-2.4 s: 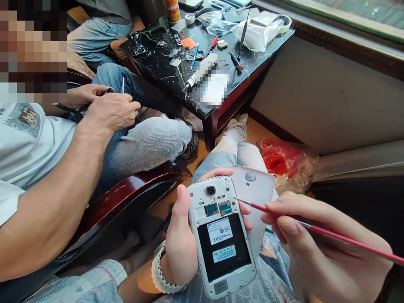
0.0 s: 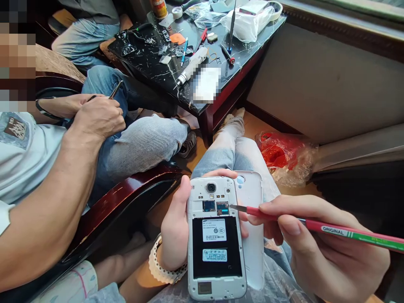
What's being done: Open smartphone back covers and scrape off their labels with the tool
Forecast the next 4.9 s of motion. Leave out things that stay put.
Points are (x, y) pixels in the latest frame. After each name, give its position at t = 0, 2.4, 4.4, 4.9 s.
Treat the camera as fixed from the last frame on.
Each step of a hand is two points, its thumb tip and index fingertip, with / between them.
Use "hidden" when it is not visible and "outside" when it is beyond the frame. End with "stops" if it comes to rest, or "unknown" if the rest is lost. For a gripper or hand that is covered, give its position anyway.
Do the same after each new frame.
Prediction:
white smartphone: (215, 237) (213, 230) (213, 227) (214, 227)
red-handled scraper tool: (325, 229) (239, 231) (272, 268) hidden
left hand: (181, 173)/(233, 176) (176, 174)/(218, 171) (170, 175)/(213, 169) (172, 175)/(215, 169)
right hand: (271, 216)/(264, 209) (239, 247)/(237, 238) (251, 234)/(241, 233) unknown

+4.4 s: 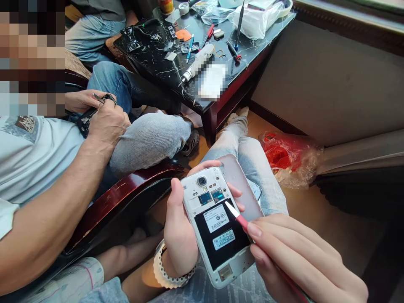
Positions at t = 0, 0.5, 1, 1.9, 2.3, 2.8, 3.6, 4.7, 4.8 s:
white smartphone: (217, 226) (218, 225) (214, 218) (217, 220) (219, 217) (218, 219) (221, 217) (221, 222) (221, 223)
red-handled scraper tool: (278, 269) hidden hidden (293, 260) (304, 257) (304, 254) (303, 255) (284, 281) (285, 280)
left hand: (175, 172)/(218, 167) (176, 172)/(220, 167) (170, 181)/(211, 168) (163, 196)/(207, 171) (169, 213)/(211, 173) (159, 204)/(206, 174) (162, 207)/(208, 174) (167, 192)/(211, 172) (166, 192)/(210, 173)

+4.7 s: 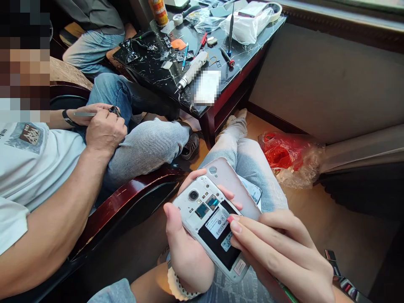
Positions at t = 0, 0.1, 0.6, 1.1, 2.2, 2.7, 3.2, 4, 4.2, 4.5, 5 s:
white smartphone: (215, 226) (215, 226) (217, 227) (216, 226) (215, 220) (211, 202) (210, 203) (211, 202) (211, 201) stops
red-handled scraper tool: (278, 283) (279, 282) (281, 271) (289, 270) (297, 250) (249, 203) (241, 192) (232, 186) stops
left hand: (162, 198)/(205, 177) (161, 198)/(205, 177) (167, 197)/(208, 176) (169, 194)/(208, 176) (174, 184)/(208, 172) (174, 187)/(200, 167) (174, 202)/(201, 171) (175, 201)/(201, 171) (173, 200)/(201, 171) (175, 202)/(203, 170) (178, 196)/(203, 170)
right hand: (243, 233)/(234, 230) (244, 234)/(233, 228) (242, 232)/(231, 223) (246, 229)/(234, 225) (245, 224)/(235, 222) (224, 196)/(219, 192) (219, 196)/(217, 194) (220, 196)/(219, 194) (220, 197)/(218, 194) (221, 196)/(219, 193) (223, 195)/(222, 196)

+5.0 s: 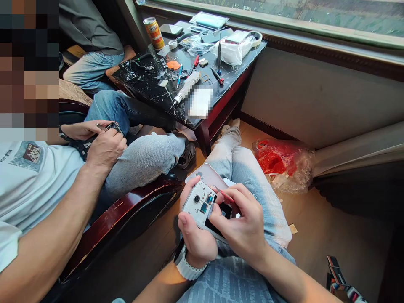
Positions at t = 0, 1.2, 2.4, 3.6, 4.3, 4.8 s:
red-handled scraper tool: (225, 194) (223, 236) (262, 220) (247, 229) (247, 226) (243, 223)
left hand: (174, 207)/(198, 180) (179, 191)/(199, 174) (177, 225)/(198, 185) (178, 222)/(198, 184) (179, 225)/(198, 184) (178, 220)/(197, 183)
right hand: (218, 204)/(216, 205) (224, 208)/(215, 207) (216, 206)/(232, 212) (217, 207)/(227, 205) stops

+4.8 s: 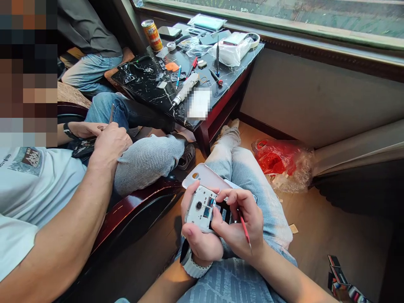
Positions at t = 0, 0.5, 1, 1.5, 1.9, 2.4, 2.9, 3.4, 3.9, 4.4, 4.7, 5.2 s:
white smartphone: (210, 212) (209, 213) (202, 209) (187, 207) (176, 207) (187, 213) (196, 215) (198, 214) (193, 206) (196, 210) (194, 210) (198, 209)
red-handled scraper tool: (244, 226) (242, 228) (239, 222) (216, 127) (200, 104) (230, 130) (256, 189) (219, 253) (207, 227) (201, 116) (200, 118) (185, 153)
white phone back cover: (208, 179) (208, 179) (208, 179) (208, 179) (208, 179) (208, 179) (223, 188) (208, 198) (197, 202) (201, 208) (201, 207) (204, 206)
small SIM card: hidden hidden (219, 204) (208, 126) hidden hidden hidden hidden hidden hidden hidden hidden
left hand: (178, 224)/(198, 185) (178, 227)/(195, 186) (164, 218)/(188, 182) (149, 202)/(173, 178) (136, 207)/(165, 180) (147, 199)/(177, 178) (153, 193)/(187, 174) (159, 191)/(192, 169) (188, 183)/(183, 171) (191, 185)/(187, 176) (188, 185)/(182, 175) (191, 185)/(195, 183)
right hand: (216, 208)/(228, 207) (217, 209)/(229, 208) (216, 207)/(226, 205) (210, 131)/(216, 125) (200, 114)/(203, 107) (213, 142)/(216, 149) (235, 197)/(228, 190) (222, 228)/(208, 214) (209, 214)/(195, 201) (199, 122)/(197, 110) (202, 119)/(199, 118) (165, 170)/(167, 169)

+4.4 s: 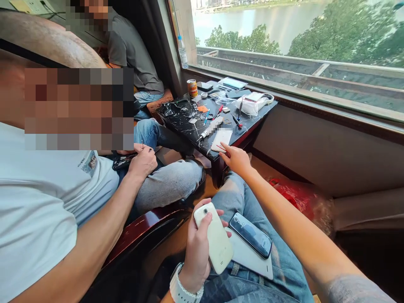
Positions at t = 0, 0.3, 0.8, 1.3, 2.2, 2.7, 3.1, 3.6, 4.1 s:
white smartphone: (213, 237) (211, 236) (214, 237) (220, 237) (232, 231) (240, 216) (242, 217) (251, 217) (242, 207)
red-handled scraper tool: (223, 148) (222, 150) (213, 180) (235, 183) (259, 219) (269, 217) (260, 210) (262, 199) (263, 216)
white phone back cover: (213, 237) (213, 236) (216, 237) (220, 238) (229, 231) (237, 215) (240, 216) (249, 216) (240, 207)
left hand: (213, 209)/(206, 200) (210, 209)/(202, 199) (211, 210)/(213, 209) (219, 211)/(214, 198) (217, 196)/(228, 194) unknown
right hand: (221, 153)/(221, 143) (224, 151)/(221, 149) (196, 191)/(195, 191) (218, 192)/(216, 195) (246, 222)/(245, 234) (254, 220)/(247, 230) (256, 214)/(248, 225) (258, 204)/(247, 214) (253, 226)/(252, 237)

